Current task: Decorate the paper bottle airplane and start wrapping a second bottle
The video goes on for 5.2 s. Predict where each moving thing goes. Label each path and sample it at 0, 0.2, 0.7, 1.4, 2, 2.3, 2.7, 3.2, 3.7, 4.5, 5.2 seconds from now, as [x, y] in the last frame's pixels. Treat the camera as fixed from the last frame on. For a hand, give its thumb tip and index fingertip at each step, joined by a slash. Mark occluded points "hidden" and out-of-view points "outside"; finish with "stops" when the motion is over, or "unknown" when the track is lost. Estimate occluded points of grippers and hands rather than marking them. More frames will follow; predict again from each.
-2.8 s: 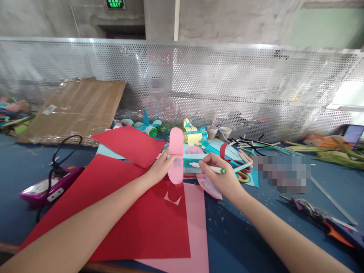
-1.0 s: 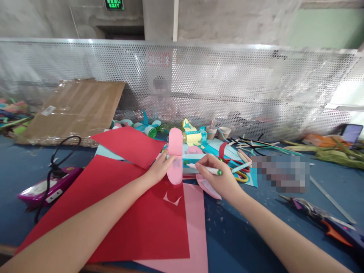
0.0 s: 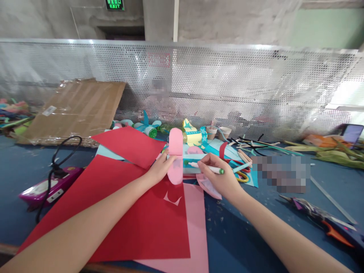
white marker with green end: [206, 168] [207, 167] [205, 168] [207, 167] [204, 167] [206, 167] [217, 163] [216, 162] [214, 162] stops
right hand: [198, 163]/[203, 169] [199, 162]/[204, 169] [197, 163]/[201, 169] [199, 162]/[203, 167] [195, 164]/[197, 167] [198, 163]/[201, 168] [209, 155]/[212, 163] [208, 156]/[213, 160] [205, 156]/[212, 162] stops

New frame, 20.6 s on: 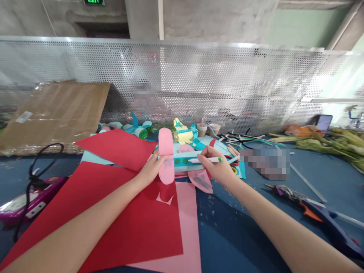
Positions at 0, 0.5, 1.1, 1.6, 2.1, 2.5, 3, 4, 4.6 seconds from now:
white marker with green end: [205, 160] [205, 161] [204, 160] [203, 161] [205, 160] [204, 161] [205, 160] [212, 156] [210, 158]

